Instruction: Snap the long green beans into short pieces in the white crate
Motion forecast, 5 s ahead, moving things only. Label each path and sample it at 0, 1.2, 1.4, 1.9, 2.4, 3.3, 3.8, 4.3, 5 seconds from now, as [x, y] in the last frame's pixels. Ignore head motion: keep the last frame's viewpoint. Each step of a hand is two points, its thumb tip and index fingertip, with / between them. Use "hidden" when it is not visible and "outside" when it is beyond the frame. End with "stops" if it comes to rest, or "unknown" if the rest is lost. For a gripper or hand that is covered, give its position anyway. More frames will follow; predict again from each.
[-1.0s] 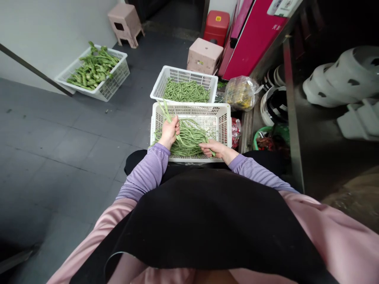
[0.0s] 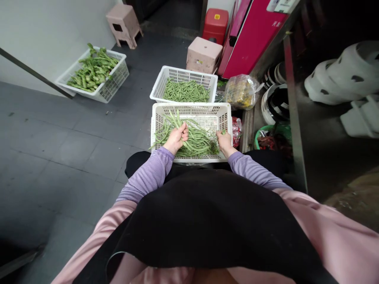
bunch of long green beans: [179, 129] [191, 136] [186, 131] [194, 132] [179, 130] [178, 126] [187, 133] [182, 131] [184, 130]
handful of short bean pieces: [223, 133] [209, 149] [212, 147] [214, 136] [190, 154] [207, 145] [214, 149] [207, 149] [202, 145]
left hand: [188, 120]/[186, 127] [198, 128]/[192, 136] [194, 125]/[190, 131] [204, 136]/[197, 140] [188, 126]/[184, 131] [187, 120]/[187, 127] [197, 128]/[195, 136] [187, 120]/[187, 127] [192, 126]/[185, 131]
right hand: [208, 131]/[214, 134] [194, 140]/[197, 145] [199, 138]/[202, 143] [209, 125]/[210, 129] [186, 136]/[187, 140] [198, 133]/[203, 137] [204, 136]/[209, 144] [197, 143]/[198, 146] [196, 135]/[197, 138]

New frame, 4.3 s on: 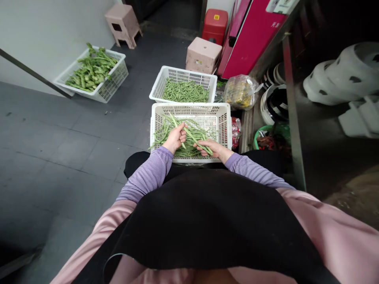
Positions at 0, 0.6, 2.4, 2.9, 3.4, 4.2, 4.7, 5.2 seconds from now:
bunch of long green beans: [182, 131] [183, 130] [176, 126] [191, 139] [191, 145] [208, 149] hidden hidden
single long green bean: hidden hidden hidden hidden hidden hidden [195, 145] [197, 119]
handful of short bean pieces: [207, 149] [201, 146] [198, 135] hidden hidden hidden hidden hidden
left hand: [186, 121]/[186, 127] [191, 126]/[184, 132] [178, 116]/[181, 125] [192, 132]/[191, 138] unknown
right hand: [197, 143]/[197, 146] [195, 136]/[196, 138] [193, 126]/[193, 129] [199, 136]/[203, 140] [198, 156]/[200, 158] [201, 138]/[204, 140] [194, 143]/[198, 148] [200, 129]/[206, 131]

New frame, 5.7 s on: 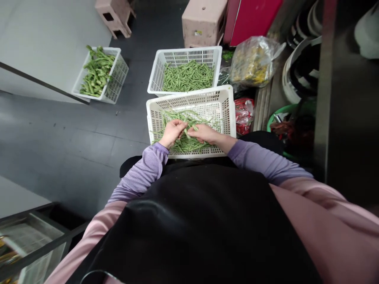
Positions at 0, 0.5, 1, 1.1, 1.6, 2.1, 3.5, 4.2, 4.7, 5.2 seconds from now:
single long green bean: [187, 129] [197, 126] [189, 137] [190, 141] [188, 138] [176, 125] [193, 134] hidden hidden hidden
handful of short bean pieces: hidden hidden hidden hidden hidden [204, 141] [208, 140] [228, 112] [224, 115] hidden
bunch of long green beans: hidden hidden hidden hidden hidden hidden hidden hidden [189, 136] [180, 132]
left hand: [190, 121]/[184, 127] [196, 138]/[195, 144] [188, 126]/[188, 138] [191, 125]/[190, 136] [188, 121]/[190, 128] [175, 113]/[174, 122] [194, 131]/[190, 135] [203, 150]/[202, 149] [198, 143]/[198, 142] [186, 140]/[189, 137]
right hand: [185, 133]/[191, 133] [192, 126]/[199, 128] [192, 148]/[198, 144] [194, 155]/[199, 149] [199, 160]/[201, 155] [189, 128]/[198, 136] [189, 134]/[194, 136] [221, 100]/[221, 106] [212, 109]/[216, 110] unknown

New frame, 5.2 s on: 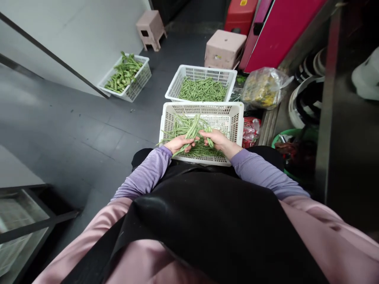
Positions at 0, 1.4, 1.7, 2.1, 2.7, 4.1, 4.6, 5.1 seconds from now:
handful of short bean pieces: hidden [205, 145] [207, 144] [207, 139] [207, 139] [204, 136] [210, 140] [208, 141]
bunch of long green beans: [192, 133] [189, 130] [180, 121] [180, 119] [197, 127] [184, 125] [187, 125] [181, 116]
left hand: [196, 140]/[198, 139] [196, 127]/[194, 128] [188, 115]/[189, 120] [191, 117]/[187, 120] [199, 130]/[196, 130] [186, 114]/[190, 119] [190, 113]/[191, 120] [193, 118]/[190, 121]

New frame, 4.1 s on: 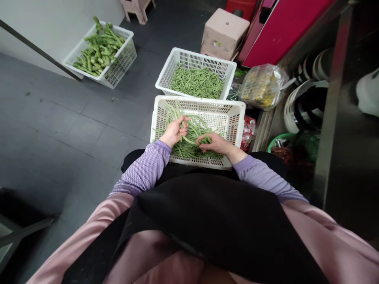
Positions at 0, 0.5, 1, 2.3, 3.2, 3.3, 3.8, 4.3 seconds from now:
handful of short bean pieces: [205, 141] [211, 144] [208, 145] [213, 139] hidden hidden hidden hidden
bunch of long green beans: [182, 126] [186, 127] [179, 117] [199, 129] [190, 123] [191, 122] [203, 130] [195, 126]
left hand: [184, 114]/[189, 120] [190, 114]/[190, 122] [193, 120]/[189, 122] [203, 137]/[200, 137] [194, 121]/[196, 125] [194, 122]/[198, 126] [205, 134]/[206, 139] [197, 129]/[196, 128]
right hand: [198, 148]/[197, 146] [197, 139]/[202, 140] [197, 137]/[202, 139] [205, 129]/[207, 131] unknown

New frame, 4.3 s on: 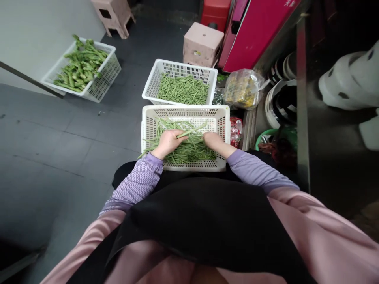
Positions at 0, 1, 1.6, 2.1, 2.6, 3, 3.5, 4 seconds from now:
bunch of long green beans: [185, 133] [170, 131] [187, 133] [177, 137] [177, 134] [178, 131] [176, 131] [190, 142]
left hand: [187, 136]/[186, 135] [178, 125]/[173, 129] [190, 139]/[188, 143] [183, 129]/[181, 136] [175, 121]/[182, 126] [186, 127]/[186, 133] [172, 119]/[174, 127] [192, 133]/[188, 140]
right hand: [204, 138]/[204, 140] [195, 136]/[198, 140] [188, 142]/[191, 145] [181, 154]/[184, 154] [182, 150]/[187, 152] [191, 136]/[199, 141] [188, 142]/[190, 146] [189, 139]/[190, 142]

